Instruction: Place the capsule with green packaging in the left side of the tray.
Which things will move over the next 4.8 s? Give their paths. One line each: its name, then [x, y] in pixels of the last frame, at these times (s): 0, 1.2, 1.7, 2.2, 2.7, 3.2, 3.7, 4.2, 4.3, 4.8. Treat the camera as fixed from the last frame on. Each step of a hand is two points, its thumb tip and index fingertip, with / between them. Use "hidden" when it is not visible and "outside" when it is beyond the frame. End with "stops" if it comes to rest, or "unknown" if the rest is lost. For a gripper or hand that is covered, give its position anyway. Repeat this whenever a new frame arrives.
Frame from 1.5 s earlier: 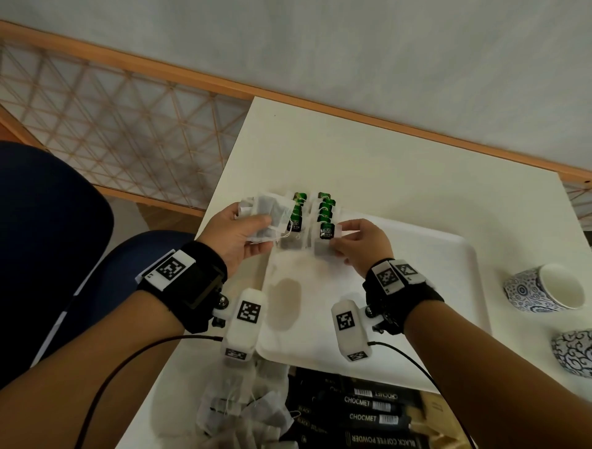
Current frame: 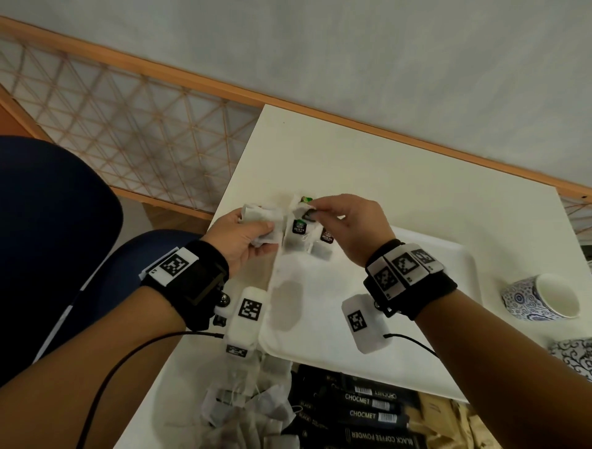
first bunch of white tea bags: [263, 223] [270, 223] [265, 220] [268, 220] [279, 224] [287, 228] [277, 218] [250, 206] [254, 209] [275, 222]
tea bag with green tag: hidden [290, 227] [317, 225] [325, 248] stops
tea bag with green tag: hidden hidden hidden hidden hidden hidden [292, 220] [292, 256] [293, 249] [290, 247]
left hand: [271, 222]/[270, 210] [282, 226]/[282, 212] [267, 214]/[272, 207] [275, 220]/[276, 202] [286, 227]/[286, 206] [296, 227]/[299, 216] [274, 211]/[280, 212] [258, 202]/[257, 192] [260, 205]/[261, 196] [278, 221]/[282, 210]
right hand: [316, 211]/[306, 204] [303, 232]/[288, 211] [332, 220]/[320, 213] [332, 239]/[321, 238] [332, 232]/[324, 228] [307, 240]/[294, 223] [308, 220]/[302, 219] [301, 243]/[295, 244] [303, 238]/[297, 238] [307, 223]/[301, 204]

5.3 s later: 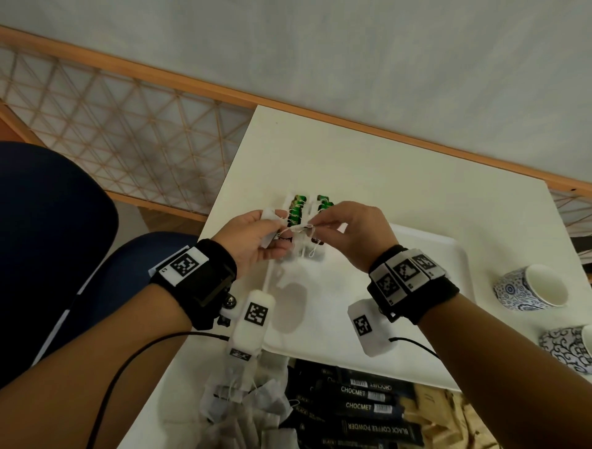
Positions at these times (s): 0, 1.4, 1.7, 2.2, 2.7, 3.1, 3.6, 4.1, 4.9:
tea bag with green tag: [302, 238] [315, 253] stops
tea bag with green tag: hidden [295, 236] [298, 244] [297, 247] [297, 241] [289, 248] stops
left hand: [282, 221]/[287, 215] [290, 237]/[291, 219] [297, 241]/[302, 226] [285, 235]/[301, 230] [292, 242]/[293, 240] [282, 247]/[270, 233] [293, 261]/[267, 247] [288, 247]/[278, 240] outside
right hand: [312, 228]/[310, 225] [308, 240]/[297, 216] [302, 252]/[286, 228] [310, 236]/[296, 233] [302, 232]/[299, 231] [298, 237]/[293, 235] [314, 258]/[338, 252] [312, 257]/[332, 263] outside

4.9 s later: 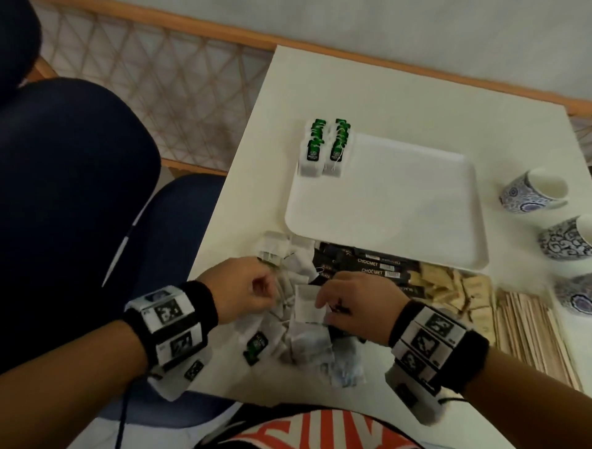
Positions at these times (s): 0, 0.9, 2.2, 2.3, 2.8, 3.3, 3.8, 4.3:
second bunch of white tea bags: [303, 310] [319, 343] [299, 261] [300, 255] [300, 245] [299, 221] [285, 188] [292, 163]
tea bag with green tag: hidden hidden hidden hidden [312, 232] [321, 207] [337, 173] [337, 163]
left hand: [276, 303]/[273, 297] [321, 376]/[324, 312] [298, 263]/[311, 244] [301, 257]/[313, 241] [315, 242]/[314, 231] [311, 222]/[319, 213] [290, 192]/[295, 182] [295, 165]/[299, 158]
right hand: [322, 315]/[313, 304] [353, 396]/[336, 350] [314, 256]/[313, 255] [314, 248]/[312, 245] [315, 232]/[319, 226] [325, 204]/[333, 203] [344, 171]/[345, 169] [342, 152]/[342, 151]

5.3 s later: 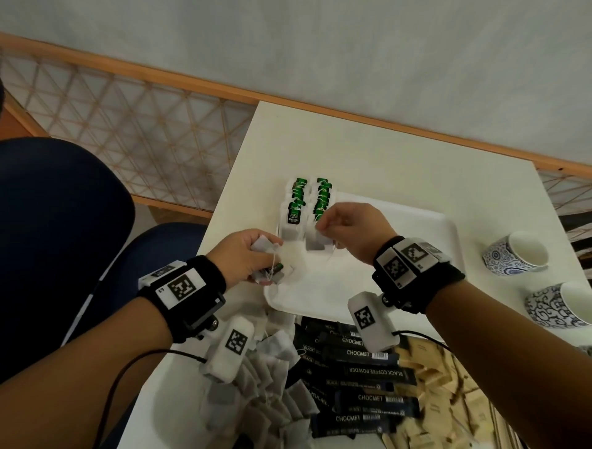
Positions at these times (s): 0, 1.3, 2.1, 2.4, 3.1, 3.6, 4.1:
second bunch of white tea bags: [269, 258] [260, 223] [277, 233] [277, 238] [276, 242] [266, 233] [259, 226]
tea bag with green tag: hidden hidden hidden [285, 242] [296, 228] [318, 222] [318, 233]
left hand: [276, 260]/[281, 247] [263, 220]/[268, 208] [287, 230]/[291, 217] [283, 220]/[292, 218] [294, 237]/[296, 221] [273, 230]/[276, 212] [268, 222]/[271, 204]
right hand: [325, 227]/[319, 225] [297, 216]/[296, 220] [290, 235]/[297, 227] [287, 241]/[295, 238] [300, 227]/[296, 214] [326, 214]/[321, 210] [322, 227]/[320, 224]

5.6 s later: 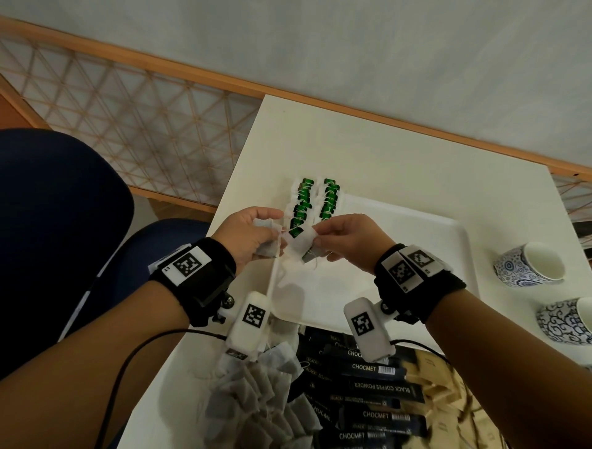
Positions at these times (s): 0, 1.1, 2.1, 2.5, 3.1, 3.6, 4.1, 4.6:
tea bag with green tag: hidden [287, 302] [287, 299] [292, 247] [315, 241] [321, 244] [320, 250] [320, 245]
tea bag with green tag: hidden [260, 275] [270, 270] [273, 267] [286, 259] [280, 243] [281, 235] [292, 244]
left hand: [280, 233]/[284, 216] [277, 257]/[277, 250] [289, 306]/[288, 303] [297, 243]/[293, 248] [306, 226]/[306, 241] [277, 237]/[289, 222] [275, 223]/[289, 213] [281, 227]/[292, 210]
right hand: [316, 241]/[306, 236] [310, 228]/[303, 225] [299, 229]/[295, 223] [320, 244]/[314, 241] [325, 235]/[318, 222] [327, 237]/[319, 226] [326, 243]/[318, 233] [328, 232]/[311, 214]

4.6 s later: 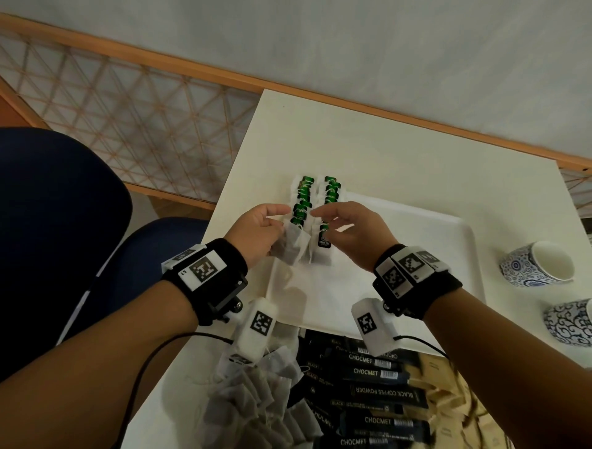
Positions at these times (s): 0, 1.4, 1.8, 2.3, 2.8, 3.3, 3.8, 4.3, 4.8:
third bunch of white tea bags: hidden hidden hidden outside outside outside [286, 441] [283, 409] [276, 405]
left hand: [279, 227]/[291, 210] [297, 259]/[282, 218] [295, 256]/[288, 219] [260, 313]/[260, 304] outside/[265, 413] outside/[276, 431] [273, 431]/[270, 419] [284, 388]/[292, 373] [278, 389]/[278, 371]
right hand: [328, 233]/[311, 214] [319, 263]/[348, 225] [317, 260]/[331, 229] [314, 335]/[307, 326] outside/[283, 405] outside/[300, 435] [307, 440]/[293, 392] [285, 415]/[288, 361] [310, 388]/[295, 380]

